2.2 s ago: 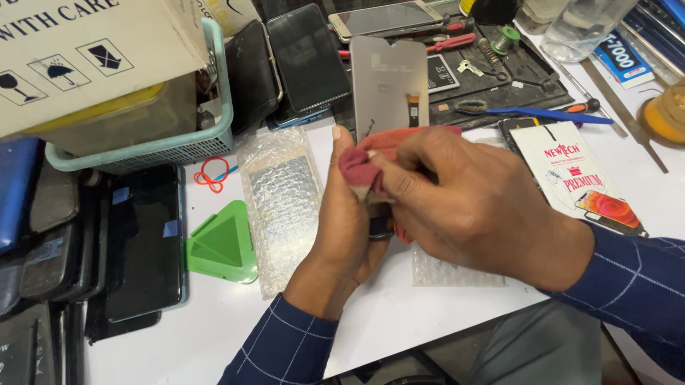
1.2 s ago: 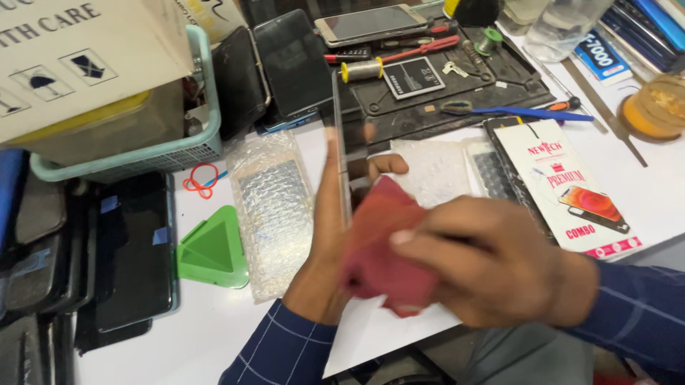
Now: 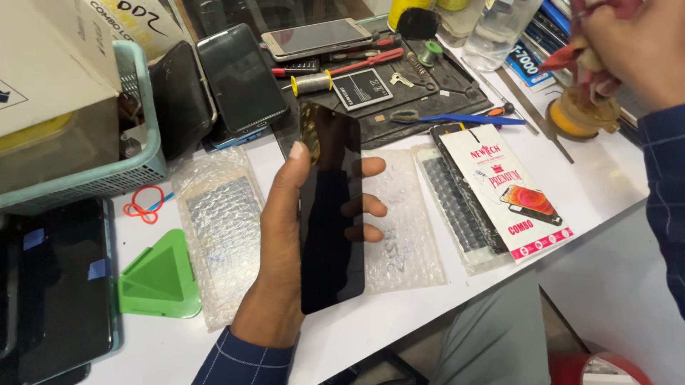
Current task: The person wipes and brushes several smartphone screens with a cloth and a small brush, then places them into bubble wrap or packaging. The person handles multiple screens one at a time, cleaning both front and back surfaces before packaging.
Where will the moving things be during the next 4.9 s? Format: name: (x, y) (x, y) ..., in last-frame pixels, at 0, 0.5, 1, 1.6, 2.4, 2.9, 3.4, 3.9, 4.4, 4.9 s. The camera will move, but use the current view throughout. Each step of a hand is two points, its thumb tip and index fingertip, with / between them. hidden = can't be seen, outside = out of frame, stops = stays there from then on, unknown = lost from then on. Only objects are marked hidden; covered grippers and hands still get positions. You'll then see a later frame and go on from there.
red cleaning cloth: (586, 51) (523, 75) (537, 79) stops
phone screen with dark flex cable: (332, 206) (317, 204) (324, 200) (342, 204) (427, 182) (439, 190) (504, 144) (577, 54) (542, 35) (447, 67)
bubble wrap pouch: (398, 222) (398, 222) (398, 222) (398, 222) (380, 214) (296, 163) (330, 177) (399, 176) (387, 185) (389, 186)
left hand: (294, 148)/(355, 144) (273, 148)/(340, 139) (279, 146)/(340, 133) (296, 148)/(385, 157) (374, 206)/(348, 206) (267, 145)/(261, 116) (366, 183)/(316, 109) (419, 228)/(331, 106) (406, 209)/(342, 117) (417, 216)/(338, 118)
right hand: (587, 6)/(575, 31) (516, 72)/(533, 47) (508, 66)/(520, 53) (363, 199)/(335, 206) (433, 193)/(418, 174) (454, 199)/(432, 174) (509, 158)/(497, 142) (630, 56)/(621, 123) (544, 67)/(559, 27) (462, 96)/(451, 131)

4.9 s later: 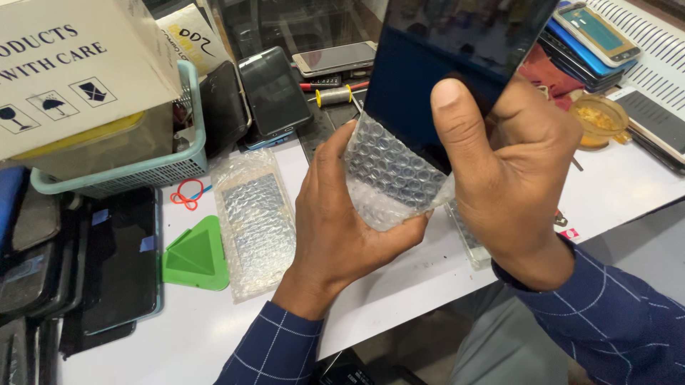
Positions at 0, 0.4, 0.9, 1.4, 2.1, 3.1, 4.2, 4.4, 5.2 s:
phone screen with dark flex cable: (444, 75) (412, 97) (385, 131) (367, 167) (281, 191) hidden hidden hidden hidden
bubble wrap pouch: (394, 176) (377, 172) (369, 174) (373, 165) (281, 191) (250, 222) stops
white and pink Newtech sleeve: (563, 222) (563, 222) (563, 222) (563, 222) (563, 222) (500, 182) (348, 172) (391, 171) (411, 183)
phone screen with orange flex cable: hidden hidden hidden hidden hidden hidden hidden (379, 165) (432, 168)
left hand: (424, 212)/(353, 121) (422, 203)/(336, 119) (423, 196)/(337, 125) (422, 195)/(333, 125) (247, 150)/(238, 137) (306, 160)/(298, 161) (379, 173)/(347, 129) (411, 208)/(353, 121) (410, 214)/(372, 120)
right hand: (457, 98)/(450, 130) (419, 122)/(415, 155) (402, 163)/(447, 67) (392, 186)/(411, 119) (395, 223)/(399, 189) (483, 214)/(522, 155) (429, 217)/(414, 191) (466, 198)/(460, 162) (458, 181)/(456, 162)

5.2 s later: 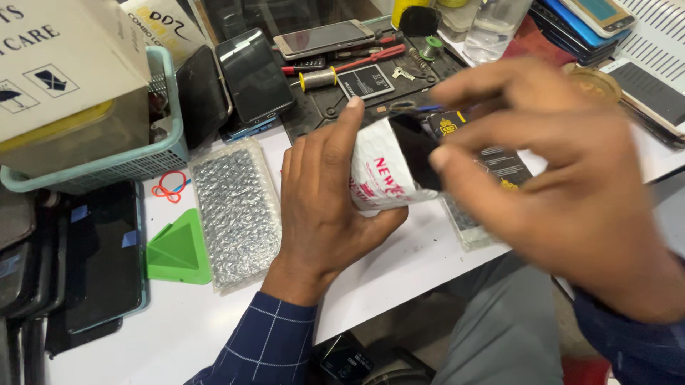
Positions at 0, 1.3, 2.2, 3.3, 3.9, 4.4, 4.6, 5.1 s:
white and pink Newtech sleeve: (385, 166) (334, 166) (407, 212) stops
phone screen with orange flex cable: (417, 150) (529, 63) (370, 185) (346, 179) (340, 182) (344, 182) (355, 185) (363, 192)
blue toothbrush: (426, 108) (426, 108) (426, 108) (432, 109) (438, 83) (412, 211) (412, 156) (414, 145)
left hand: (399, 199)/(353, 102) (301, 132)/(336, 111) (324, 133)/(398, 164) (299, 128)/(379, 140) (285, 128)/(372, 139) (284, 135)/(367, 134) (292, 132)/(387, 154) (289, 137)/(399, 169)
right hand: (443, 162)/(441, 142) (617, 13)/(601, 25) (401, 143)/(386, 159) (442, 119)/(442, 112) (440, 85)/(439, 77) (398, 233)/(378, 214) (400, 169)/(381, 149) (425, 158)/(389, 138)

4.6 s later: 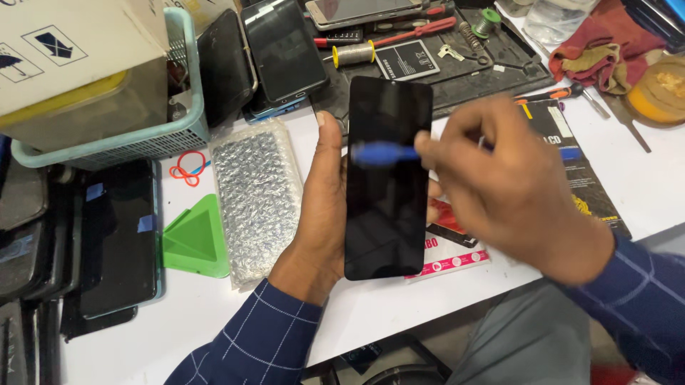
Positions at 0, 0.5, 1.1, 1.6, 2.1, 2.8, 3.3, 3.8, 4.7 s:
phone screen with orange flex cable: (387, 179) (397, 188) (391, 191) (389, 187) (390, 177) (379, 174) (347, 163) (350, 162) (367, 188)
blue toothbrush: (460, 154) (464, 142) (468, 150) (488, 141) (475, 208) (451, 237) (446, 258) (504, 227) (405, 299)
left hand: (322, 116)/(427, 147) (319, 122)/(439, 165) (318, 120)/(437, 165) (329, 113)/(431, 153) (330, 114)/(423, 119) (312, 114)/(407, 116) (267, 116)/(365, 100) (270, 117)/(368, 98) (342, 117)/(391, 133)
right hand: (440, 165)/(422, 142) (471, 156)/(435, 131) (453, 145)/(426, 127) (498, 156)/(469, 135) (478, 210)/(470, 198) (454, 247)/(432, 233) (453, 261)/(449, 249) (454, 232)/(466, 209) (368, 284)/(392, 272)

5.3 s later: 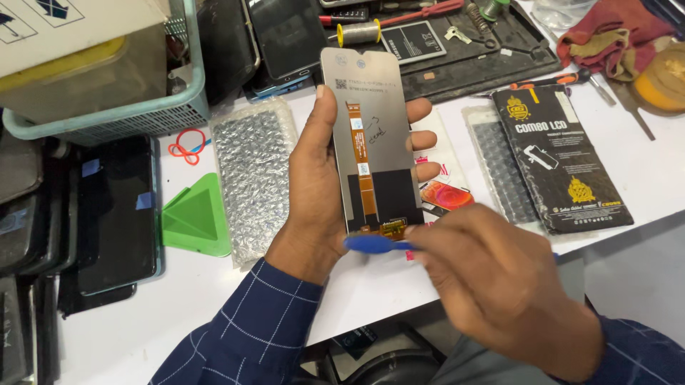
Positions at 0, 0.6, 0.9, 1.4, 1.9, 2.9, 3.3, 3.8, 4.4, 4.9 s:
phone screen with orange flex cable: (371, 147) (365, 143) (379, 153) (386, 160) (399, 172) (396, 180) (392, 183) (370, 157) (353, 150) (368, 148)
blue toothbrush: (433, 247) (486, 229) (486, 215) (458, 229) (462, 179) (495, 101) (509, 117) (488, 225) (443, 253) (491, 154)
left hand: (315, 94)/(399, 85) (306, 92)/(395, 75) (322, 95)/(412, 86) (324, 96)/(412, 91) (320, 96)/(445, 148) (339, 107)/(438, 122) (386, 131)/(424, 130) (351, 113)/(382, 104) (327, 104)/(350, 89) (348, 108)/(368, 93)
right hand: (420, 257)/(415, 231) (477, 227)/(484, 218) (487, 218)/(484, 201) (478, 243)/(456, 221) (457, 192)/(436, 164) (489, 102)/(482, 90) (508, 122)/(503, 106) (496, 235)/(485, 217) (449, 263)/(438, 243) (526, 176)/(512, 154)

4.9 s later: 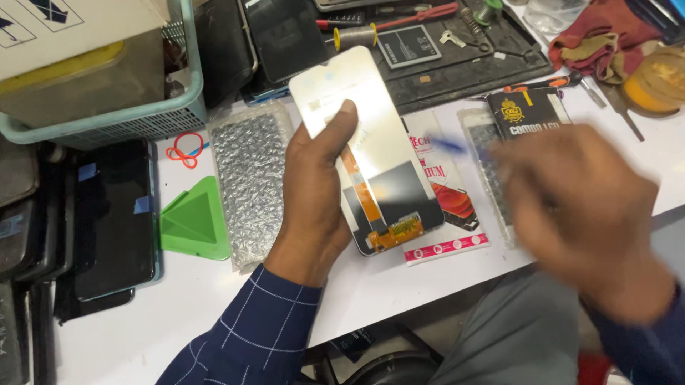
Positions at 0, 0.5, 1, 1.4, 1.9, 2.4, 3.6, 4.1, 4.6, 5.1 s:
white and pink Newtech sleeve: (444, 192) (444, 192) (444, 192) (444, 192) (444, 192) (415, 183) (386, 170) (472, 177) (473, 175) (488, 168)
phone screen with orange flex cable: (366, 150) (424, 192) (421, 238) (405, 226) (432, 205) (451, 190) (507, 156) outside outside (548, 85)
blue toothbrush: (487, 155) (542, 78) (542, 78) (542, 78) (542, 78) (542, 78) (542, 78) (542, 78) hidden hidden
left hand: (346, 111)/(365, 95) (429, 169)/(440, 160) (431, 203)/(441, 198) (412, 194)/(418, 189) (358, 158)/(361, 166) (393, 179)/(376, 190) (434, 233)/(373, 156) (454, 235)/(400, 135) (461, 229)/(383, 122) (477, 219)/(405, 121)
right hand: (521, 176)/(508, 155) (508, 109)/(486, 115) (468, 163)/(462, 169) (440, 224)/(428, 230) (467, 200)/(442, 202) (483, 183)/(458, 177) (551, 152)/(527, 157) outside (683, 78)/outside (532, 147)/(531, 135)

